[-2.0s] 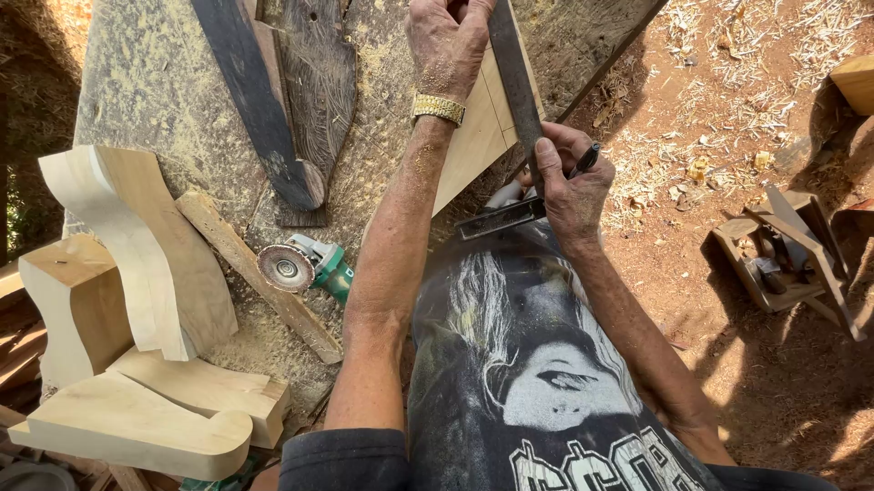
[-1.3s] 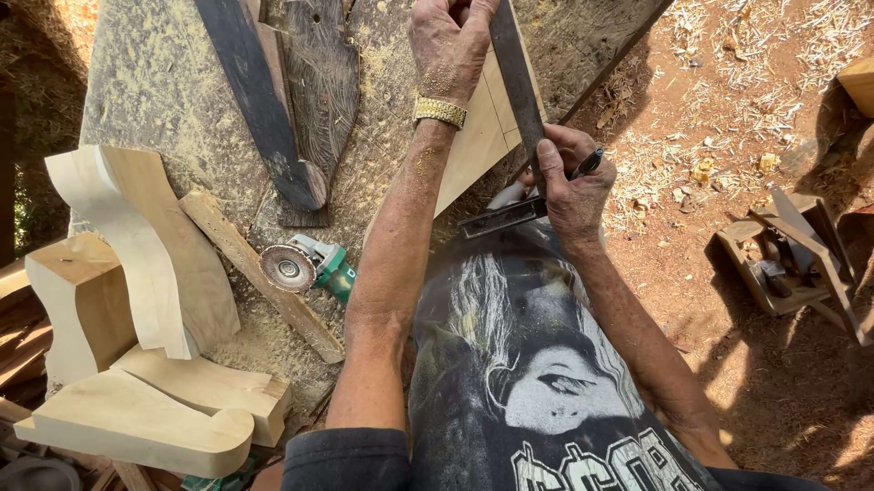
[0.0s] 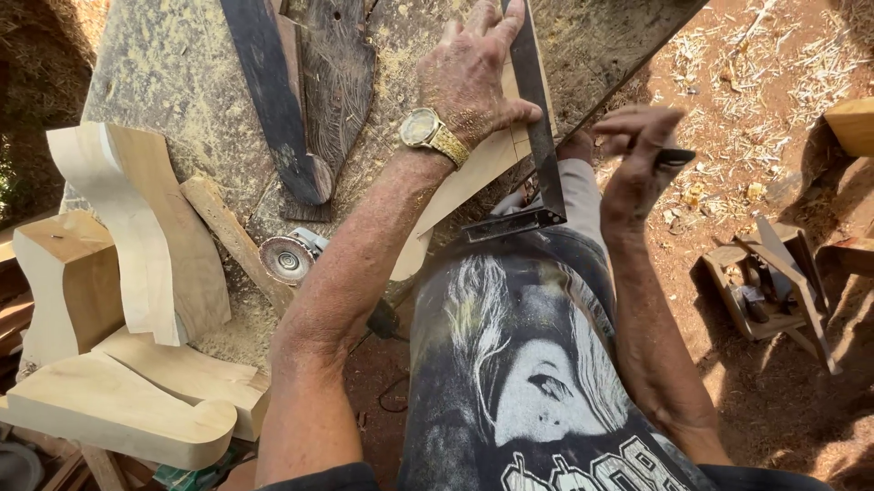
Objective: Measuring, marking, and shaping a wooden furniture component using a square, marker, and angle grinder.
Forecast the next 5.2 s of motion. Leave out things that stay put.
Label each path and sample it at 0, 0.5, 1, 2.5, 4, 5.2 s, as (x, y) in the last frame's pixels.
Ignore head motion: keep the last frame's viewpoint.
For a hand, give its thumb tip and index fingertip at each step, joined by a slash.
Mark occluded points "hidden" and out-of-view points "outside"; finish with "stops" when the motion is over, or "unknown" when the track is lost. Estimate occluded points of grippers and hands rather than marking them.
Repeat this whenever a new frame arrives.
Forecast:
pale tapered wooden leg with rounded end: (489, 153) (488, 154) (486, 152) (488, 152) (444, 203) (381, 197)
metal try square with black handle: (541, 136) (544, 137) (541, 138) (541, 146) (574, 113) (394, 171)
pen with black cap: (666, 158) (596, 74) (588, 57) (624, 196) (616, 103) (478, 175)
left hand: (534, 119)/outside (538, 119)/outside (536, 117)/outside (534, 125)/(516, 13) (421, 276)/(357, 248) (456, 216)/(378, 173)
right hand: (657, 111)/(609, 128) (574, 35)/(578, 23) (560, 21)/(558, 16) (579, 160)/(576, 163) (578, 138)/(611, 119) (446, 188)/(458, 195)

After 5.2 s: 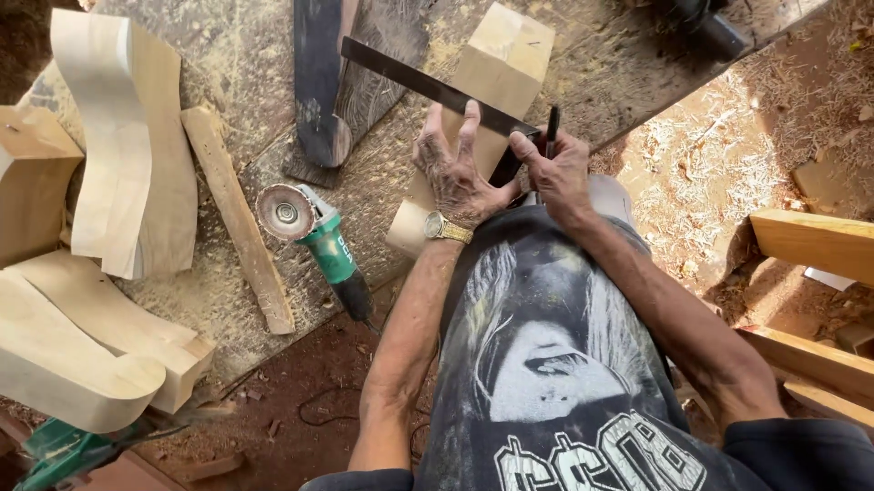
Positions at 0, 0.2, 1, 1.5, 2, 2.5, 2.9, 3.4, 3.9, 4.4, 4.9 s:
pale tapered wooden leg with rounded end: (475, 123) (473, 124) (454, 126) (444, 124) (440, 130) (437, 135) (436, 134) (438, 142) stops
metal try square with black handle: (471, 109) (473, 110) (481, 114) (478, 108) (475, 99) (471, 95) (471, 88) (469, 95) (463, 89) (467, 91) (444, 99)
pen with black cap: (552, 132) (558, 126) (565, 121) (562, 116) (561, 108) (558, 107) (565, 101) (550, 101) (553, 95) (558, 93) (590, 71)
left hand: (523, 169)/(472, 99) (521, 167)/(469, 101) (520, 166)/(458, 103) (491, 145)/(447, 104) (479, 143)/(449, 105) (475, 137)/(444, 104) (474, 132)/(444, 103) (472, 134)/(441, 105) (473, 131)/(439, 103) (474, 136)/(440, 105) (479, 145)/(440, 104)
right hand: (516, 139)/(521, 152) (525, 132)/(526, 132) (536, 132)/(544, 126) (532, 132)/(543, 121) (530, 128)/(543, 118) (529, 126)/(541, 119) (536, 120)/(550, 116) (524, 117)/(537, 115) (524, 115)/(539, 113) (530, 113)/(544, 113) (552, 96)/(580, 85)

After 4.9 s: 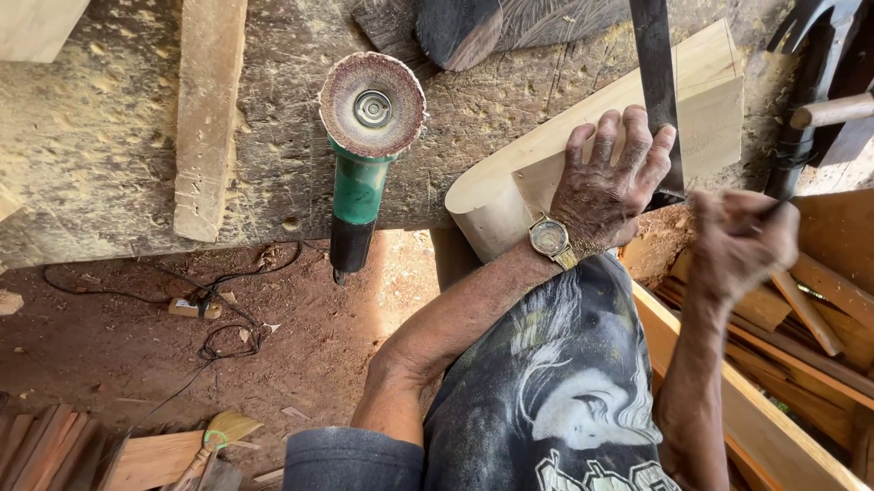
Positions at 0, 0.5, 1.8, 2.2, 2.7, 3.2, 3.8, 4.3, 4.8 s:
pale tapered wooden leg with rounded end: (601, 140) (605, 138) (602, 126) (606, 132) (602, 151) (646, 162) (610, 132) (589, 77) (673, 150)
metal try square with black handle: (664, 116) (668, 102) (669, 84) (672, 96) (672, 135) (693, 131) hidden hidden (741, 237)
pen with black cap: (767, 211) (724, 173) (727, 164) (735, 160) (746, 210) (733, 222) hidden hidden hidden
left hand: (639, 180)/(665, 123) (637, 175)/(667, 113) (647, 161)/(669, 104) (640, 161)/(674, 113) (642, 191)/(678, 145) (660, 228)/(696, 159) (645, 115)/(681, 104) (552, 77)/(607, 54) (624, 198)/(643, 83)
right hand: (718, 195)/(738, 204) (715, 144)/(731, 140) (707, 127)/(721, 127) (717, 119)/(727, 122) (723, 172)/(729, 176) (726, 191)/(701, 195) unknown

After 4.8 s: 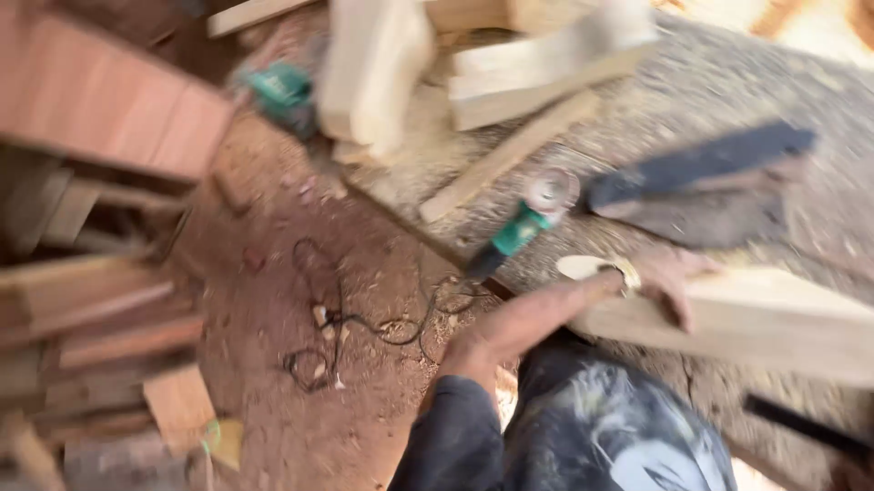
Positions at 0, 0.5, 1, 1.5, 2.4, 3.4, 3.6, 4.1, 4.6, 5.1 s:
pale tapered wooden leg with rounded end: (737, 316) (763, 324) (833, 345) (865, 348) outside outside outside outside outside (815, 333)
metal try square with black handle: (808, 426) (810, 340) (863, 338) outside outside outside outside outside outside (868, 323)
pen with black cap: hidden (859, 440) outside outside (872, 417) (869, 411) (868, 410) (864, 414) outside outside
left hand: (681, 328)/(719, 265) (720, 331)/(747, 281) (802, 398)/outside (811, 392)/outside (818, 397)/outside (819, 392)/outside (822, 395)/outside (824, 392)/outside (837, 399)/outside (821, 404)/outside
right hand: (820, 452)/(814, 468) (819, 402)/(814, 402) (853, 385)/(849, 393) (847, 380)/(830, 385) (852, 385)/(836, 396) (854, 382)/(839, 392) (852, 381)/(838, 392) (846, 381)/(833, 393) (850, 387)/(842, 393) outside

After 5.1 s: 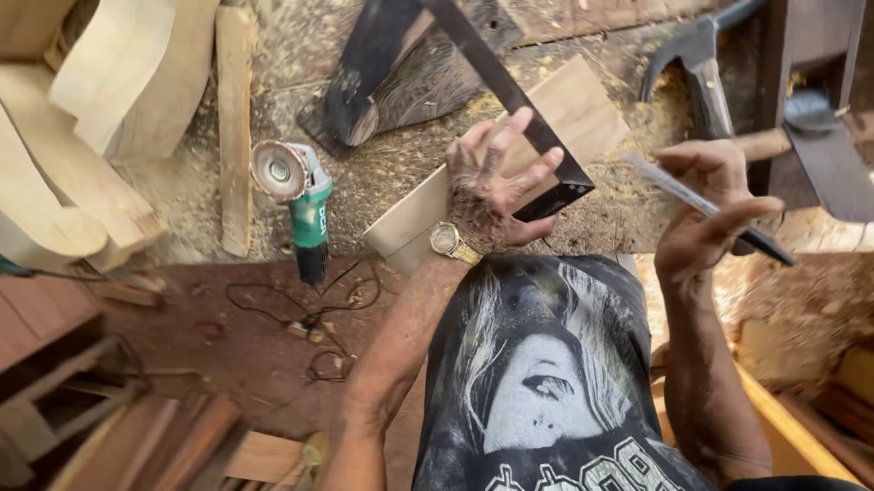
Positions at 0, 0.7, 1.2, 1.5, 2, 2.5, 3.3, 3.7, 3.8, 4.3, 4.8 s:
pale tapered wooden leg with rounded end: (503, 166) (476, 172) (482, 175) (492, 178) (459, 145) (460, 154) (496, 175) stops
metal try square with black handle: (530, 123) (513, 115) (520, 125) (529, 131) outside (773, 196) (503, 151) (531, 143) stops
pen with black cap: (710, 209) (584, 146) (630, 188) (678, 211) outside (827, 243) (576, 188) (589, 186) stops
left hand: (551, 218)/(555, 154) (532, 213)/(544, 159) (538, 232)/(550, 162) (543, 234)/(552, 166) (432, 214)/(419, 119) (433, 232)/(431, 119) (542, 254)/(516, 170) (531, 215)/(539, 140) (532, 215)/(542, 144) stops
right hand: (739, 183)/(671, 176) (539, 120)/(545, 108) (576, 162)/(577, 154) (623, 195)/(614, 212) (852, 215)/(840, 239) (776, 231)/(761, 255) (539, 198)/(537, 199) (547, 196)/(545, 202) (547, 194)/(545, 201) (548, 190)/(544, 197) (550, 189)/(545, 192)

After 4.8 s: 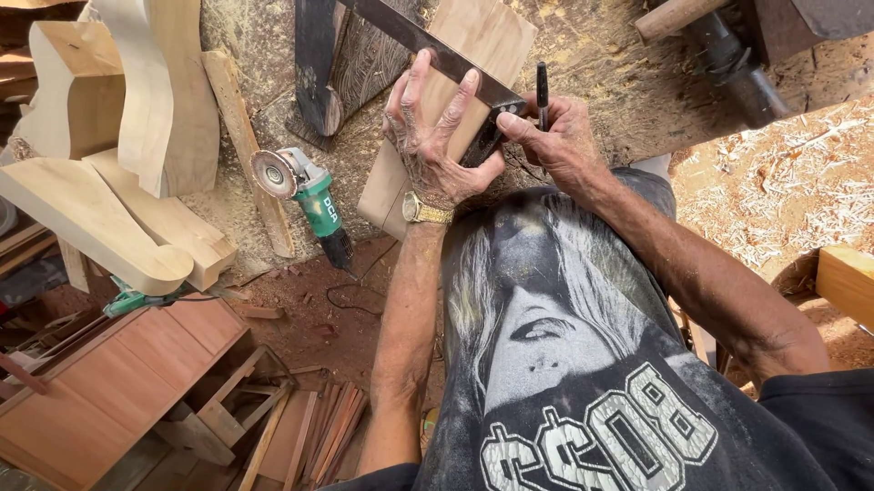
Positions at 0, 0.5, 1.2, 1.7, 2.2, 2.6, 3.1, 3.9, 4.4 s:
pale tapered wooden leg with rounded end: (448, 115) (442, 116) (441, 124) (431, 134) (422, 133) (420, 133) (425, 133) (466, 117) (437, 143)
metal try square with black handle: (470, 78) (466, 77) (469, 84) (454, 81) (446, 74) (445, 73) (450, 82) (845, 21) (760, 56)
pen with black cap: (542, 97) (541, 95) (540, 98) (579, 81) (489, 58) (481, 60) (611, 100) outside (814, 78)
left hand: (498, 147)/(477, 73) (495, 149)/(473, 74) (495, 148)/(474, 81) (498, 159)/(469, 88) (492, 170)/(476, 93) (490, 165)/(474, 84) (485, 163)/(465, 92) (460, 196)/(414, 103) (429, 163)/(435, 112)
right hand: (505, 119)/(506, 125) (502, 121)/(507, 128) (504, 124)/(509, 132) (590, 58)/(546, 62) (466, 57)/(446, 39) (457, 55)/(445, 49) (556, 102)/(562, 120) (844, 46)/(814, 96) (771, 85)/(731, 114)

